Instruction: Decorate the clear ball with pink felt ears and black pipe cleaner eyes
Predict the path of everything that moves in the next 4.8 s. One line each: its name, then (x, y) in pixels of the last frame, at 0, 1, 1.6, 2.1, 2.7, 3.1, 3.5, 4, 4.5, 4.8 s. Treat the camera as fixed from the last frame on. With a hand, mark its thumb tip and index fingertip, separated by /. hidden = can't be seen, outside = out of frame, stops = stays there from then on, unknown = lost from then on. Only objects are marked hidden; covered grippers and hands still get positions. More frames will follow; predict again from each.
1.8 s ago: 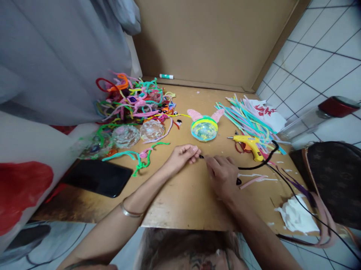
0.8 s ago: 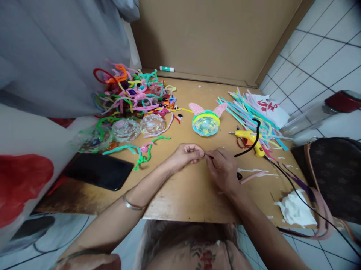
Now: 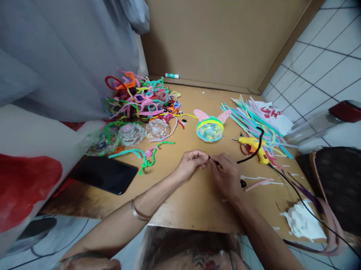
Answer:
black pipe cleaner: (244, 160) (241, 162) (237, 164) (242, 161) (244, 159) (241, 162) (242, 162) (242, 162) (241, 163) (239, 164)
left hand: (211, 157)/(208, 161) (206, 158)/(205, 160) (206, 159)/(205, 162) (210, 159)/(209, 164) (212, 160)/(207, 161) (211, 161)/(208, 161) (212, 162)/(211, 163) stops
right hand: (212, 160)/(209, 164) (212, 161)/(207, 166) (207, 162)/(206, 166) (212, 160)/(210, 164) (214, 160)/(210, 161) (210, 161)/(209, 166) (214, 161)/(212, 165) (212, 162)/(210, 167) (212, 163)/(209, 170) (212, 165)/(210, 172)

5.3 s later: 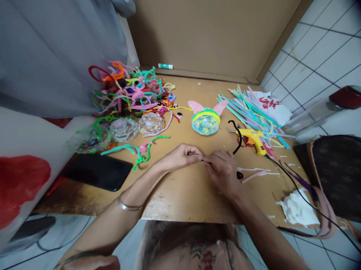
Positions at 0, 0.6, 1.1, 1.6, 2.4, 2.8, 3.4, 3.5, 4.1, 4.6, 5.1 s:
black pipe cleaner: (235, 152) (235, 159) (237, 162) (221, 161) (216, 163) (238, 165) (214, 165) (216, 165) (219, 159) (215, 164) (211, 164)
left hand: (206, 161)/(202, 162) (206, 151)/(203, 152) (206, 153)/(201, 156) (209, 154)/(207, 157) (206, 153)/(203, 153) (206, 155)/(202, 155) (206, 156)/(202, 157) (207, 155)/(203, 157) (210, 154)/(206, 159) (208, 156)/(203, 160) (207, 154)/(203, 157)
right hand: (205, 159)/(204, 164) (208, 156)/(203, 160) (206, 159)/(203, 159) (210, 155)/(209, 158) (211, 157)/(206, 157) (206, 159)/(203, 160) (205, 157)/(205, 162) (205, 157)/(205, 161) (209, 155)/(208, 158) (208, 160)/(204, 161) (206, 157)/(205, 160)

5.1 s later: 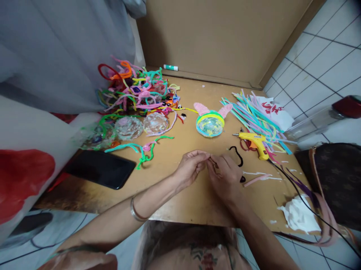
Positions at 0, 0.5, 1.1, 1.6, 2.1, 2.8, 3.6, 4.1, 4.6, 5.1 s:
black pipe cleaner: (215, 167) (224, 163) (216, 166) (214, 165) (223, 164) (217, 165) (214, 169) (218, 166) (219, 164) (214, 166)
left hand: (212, 156)/(207, 158) (213, 155)/(210, 161) (211, 161)/(206, 163) (212, 153)/(205, 156) (212, 153)/(207, 160) (211, 161)/(206, 163) (211, 156)/(205, 160) (212, 159)/(207, 161) (213, 157)/(209, 162) (213, 164)/(207, 167)

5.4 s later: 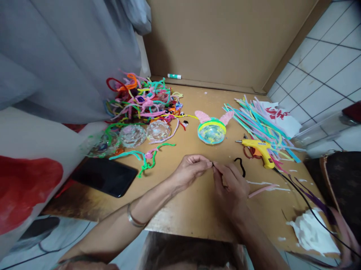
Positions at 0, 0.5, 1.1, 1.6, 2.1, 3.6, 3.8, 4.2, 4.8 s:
black pipe cleaner: (221, 173) (218, 172) (224, 172) (223, 174) (213, 169) (222, 171) (216, 170) (219, 171) (216, 176)
left hand: (215, 164)/(210, 168) (212, 164)/(204, 167) (212, 160)/(207, 170) (214, 170)/(210, 174) (215, 164)/(210, 168) (213, 162)/(208, 167) (212, 161)/(209, 168) (213, 162)/(208, 169) (215, 175)/(210, 175)
right hand: (217, 170)/(212, 166) (213, 169)/(210, 165) (214, 168)/(212, 167) (213, 173)/(207, 168) (215, 172)/(211, 180) (217, 169)/(212, 167) (211, 169)/(211, 168) (213, 167)/(211, 170) (212, 173)/(208, 174)

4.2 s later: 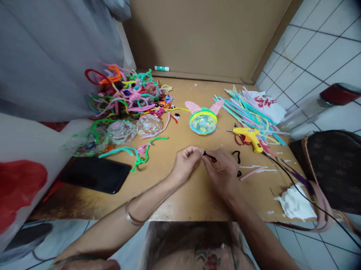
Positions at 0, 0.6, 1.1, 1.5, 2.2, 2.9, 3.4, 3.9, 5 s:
left hand: (205, 150)/(201, 158) (207, 161)/(203, 163) (207, 151)/(203, 155) (206, 154)/(202, 157) (207, 152)/(204, 160) (206, 151)/(202, 155) (205, 152)/(200, 157) (209, 153)/(204, 160) (201, 149)/(197, 154)

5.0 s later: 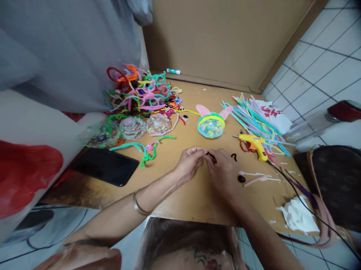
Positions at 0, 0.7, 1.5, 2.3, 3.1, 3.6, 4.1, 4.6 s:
black pipe cleaner: (213, 157) (217, 151) (205, 148) (212, 152) (217, 152) (206, 149) (212, 155) (214, 152)
left hand: (209, 151)/(204, 156) (211, 149)/(207, 154) (207, 144)/(201, 150) (206, 145)/(201, 155) (213, 152)/(207, 157) (208, 146)/(202, 151) (208, 146)/(204, 152) (208, 141)/(203, 154)

